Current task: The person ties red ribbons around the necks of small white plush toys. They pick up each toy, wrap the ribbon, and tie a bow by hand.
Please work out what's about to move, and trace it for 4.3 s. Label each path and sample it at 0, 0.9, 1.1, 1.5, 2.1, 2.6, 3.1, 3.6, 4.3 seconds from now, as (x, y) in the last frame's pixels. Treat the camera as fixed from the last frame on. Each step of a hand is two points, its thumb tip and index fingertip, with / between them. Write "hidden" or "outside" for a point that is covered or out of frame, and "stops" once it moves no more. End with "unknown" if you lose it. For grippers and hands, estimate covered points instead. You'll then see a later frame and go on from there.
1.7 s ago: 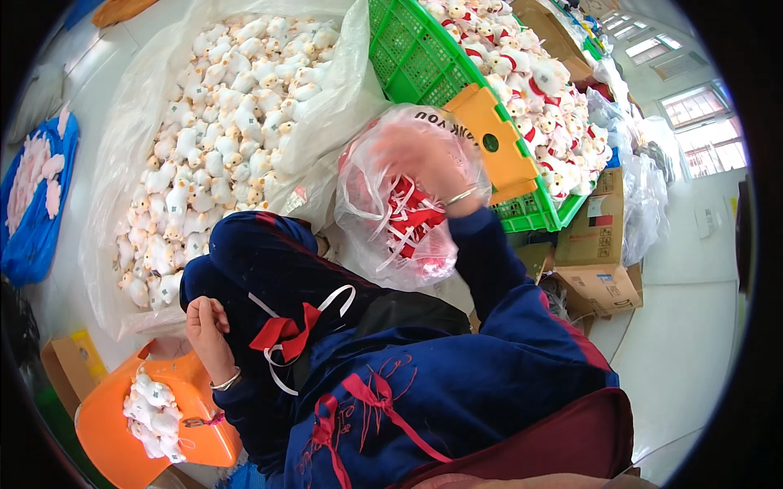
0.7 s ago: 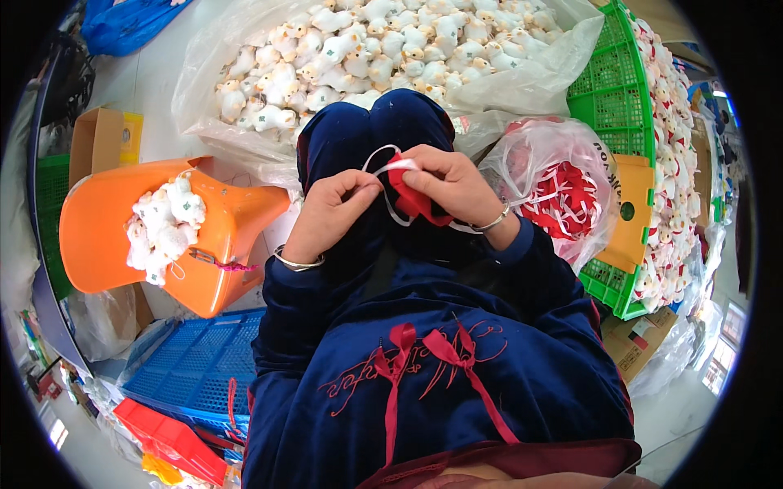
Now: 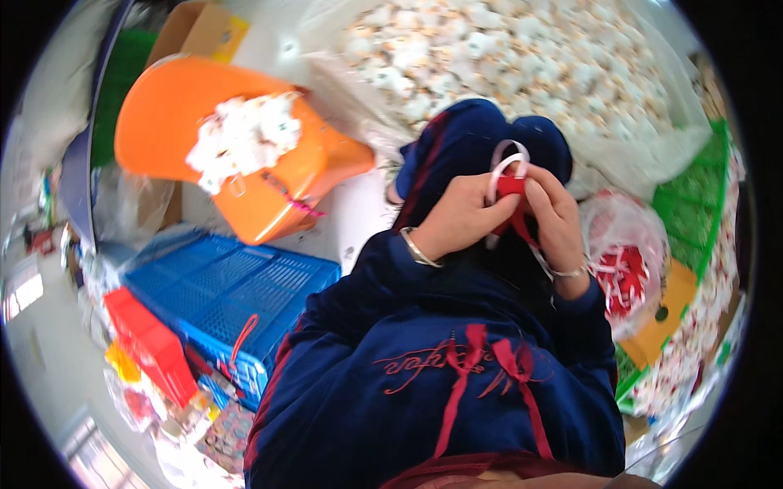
red cape with white ribbon ties: (510, 186) (557, 161) (559, 161) (568, 162) (595, 194) (634, 167) (536, 177) stops
white plush sheep: hidden hidden hidden hidden hidden (276, 141) (469, 295) (460, 270) (460, 270)
white plush sheep: hidden (275, 185) (276, 184) (257, 168) (290, 166) (298, 179) (531, 281) (523, 273) (523, 273)
left hand: (513, 202)/(517, 202) (268, 165)/(245, 156) (265, 170)/(251, 172) (249, 144)/(239, 128) (293, 142)/(274, 123) (298, 156)/(285, 133) (508, 254)/(517, 241) (269, 151)/(260, 147) (257, 160)/(253, 163)
right hand: (523, 183)/(508, 176) (572, 166)/(561, 152) (573, 169)/(563, 155) (582, 170)/(579, 153) (604, 209)/(598, 180) (635, 188)/(625, 186) (547, 183)/(536, 186) (541, 181)/(528, 190) (538, 177)/(526, 186)

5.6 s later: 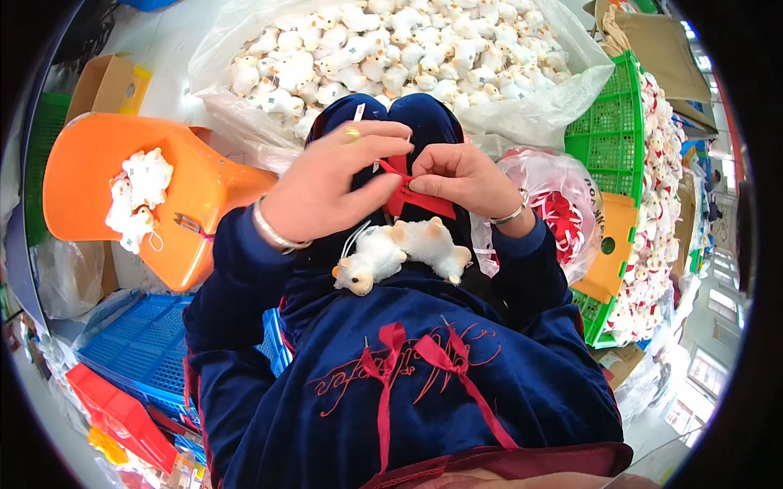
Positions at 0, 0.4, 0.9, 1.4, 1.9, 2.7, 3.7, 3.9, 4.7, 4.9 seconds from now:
red cape with white ribbon ties: (414, 196) (407, 197) (404, 198) (407, 138) (322, 124) (367, 160) (398, 147) (401, 144) (405, 139) (402, 151)
white plush sheep: (369, 259) (369, 259) (369, 259) (369, 259) (361, 266) (394, 207) (363, 178) (372, 170) (387, 161) (388, 166)
left hand: (388, 174)/(406, 148) (381, 190)/(385, 188) (378, 179)/(378, 186) (388, 154)/(393, 157) (307, 139)/(316, 123) (350, 198)/(354, 185) (361, 183)/(364, 157) (371, 173)/(375, 153) (386, 159)/(361, 169) (382, 166)/(364, 168)
right hand: (413, 184)/(415, 186) (432, 180)/(430, 184) (428, 173)/(425, 184) (403, 193)/(397, 180) (380, 278)/(362, 252) (385, 242)/(379, 186) (412, 148)/(398, 159) (408, 142)/(398, 141) (404, 157)/(412, 157) (401, 158)/(408, 157)

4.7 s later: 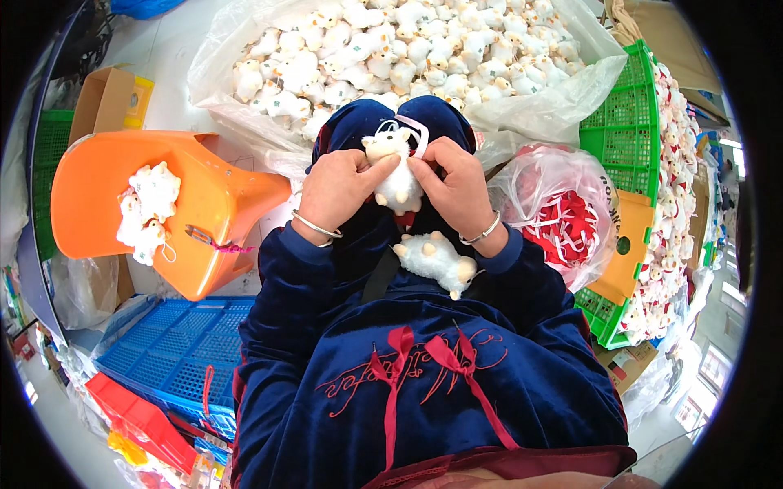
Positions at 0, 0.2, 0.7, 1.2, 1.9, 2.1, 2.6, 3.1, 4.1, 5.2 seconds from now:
red cape with white ribbon ties: (414, 144) (410, 157) (376, 168) (406, 165) (397, 162) (396, 166) (408, 169) (416, 161) (405, 169) (406, 172)
left hand: (395, 166)/(369, 176) (390, 175)/(372, 176) (380, 175)/(375, 176) (398, 171)/(397, 180) (405, 177)/(406, 171) (400, 180)/(400, 177) (402, 185)/(402, 179) (403, 166)/(402, 162) (399, 165)/(397, 160) (396, 186)/(392, 179)
right hand: (413, 165)/(421, 164) (410, 166)/(417, 164) (408, 170)/(414, 165) (408, 182)/(411, 174) (419, 160)/(409, 154) (414, 175)/(409, 169) (427, 134)/(421, 127) (432, 159)/(426, 162) (407, 184)/(410, 190) (426, 156)/(432, 165)

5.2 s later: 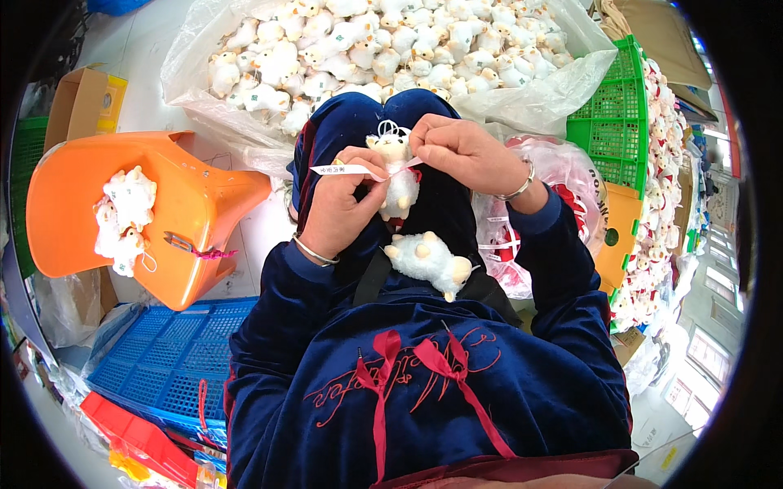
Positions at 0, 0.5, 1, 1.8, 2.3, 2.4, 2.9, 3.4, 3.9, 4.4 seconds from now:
red cape with white ribbon ties: (398, 170) (383, 171) (389, 174) (405, 162) (406, 163) (410, 161) (413, 161) (416, 164) stops
left hand: (386, 184)/(383, 178) (373, 183)/(371, 177) (387, 199)/(393, 194) (397, 173)/(396, 167) (398, 170)/(398, 163) (401, 169)/(404, 158) (405, 168)/(407, 158) (406, 172)/(408, 163) (405, 169)/(403, 163) (408, 165)/(407, 162)
right hand: (419, 153)/(425, 162) (400, 163)/(413, 162) (394, 179)/(391, 165) (404, 169)/(404, 169) (411, 157)/(412, 168) (414, 154)/(414, 165) (417, 151)/(417, 160) (426, 168)/(430, 182) (427, 167)/(426, 183) (431, 170)/(416, 160)

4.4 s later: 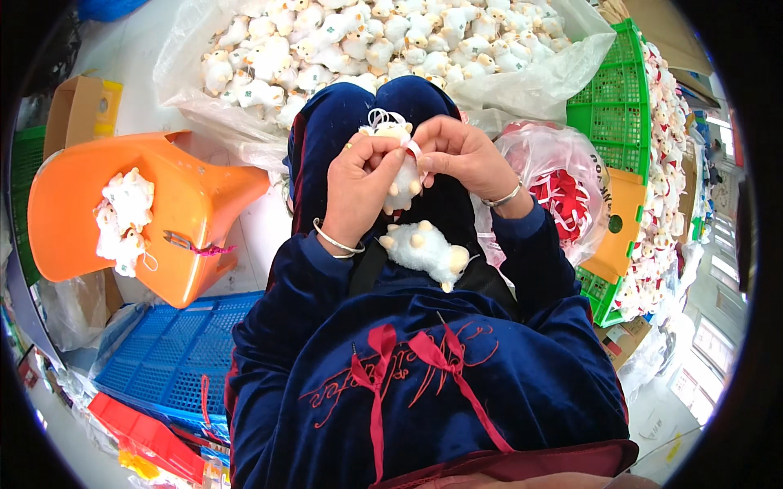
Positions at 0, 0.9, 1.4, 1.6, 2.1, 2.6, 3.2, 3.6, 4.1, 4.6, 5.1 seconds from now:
red cape with white ribbon ties: (412, 149) (409, 141) (411, 154) (418, 168) (415, 157) (406, 151) stops
right hand: (423, 157)/(407, 147) (412, 148)/(412, 142) (408, 135)/(409, 140) (405, 138)/(409, 141) (410, 134)/(411, 133) (409, 151)/(408, 148) (407, 156)/(414, 151) (406, 157)/(410, 149) (449, 89)/(438, 84) (419, 143)/(419, 137) (416, 159)/(415, 162)

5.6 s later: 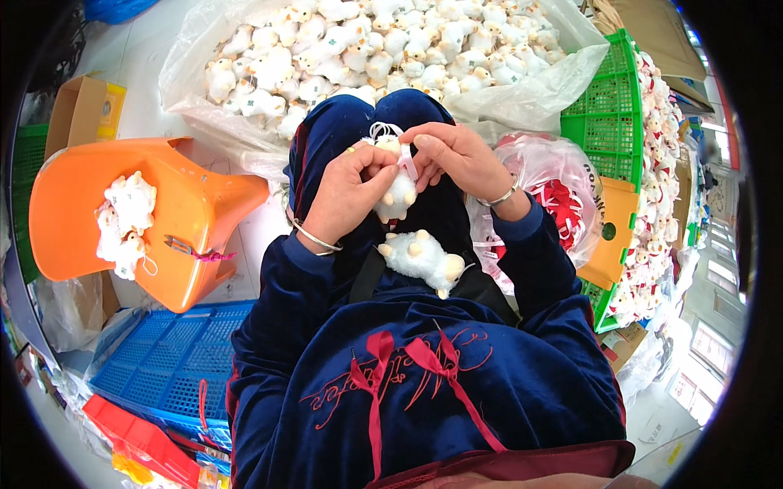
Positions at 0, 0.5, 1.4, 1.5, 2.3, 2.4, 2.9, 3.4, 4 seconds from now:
right hand: (414, 145)/(400, 145) (404, 158)/(400, 155) (407, 161)/(402, 157) (408, 160)/(403, 156) (414, 141)/(417, 138) (415, 143)/(416, 141) (403, 148)/(408, 149) (402, 163)/(401, 159) (402, 167)/(407, 161)

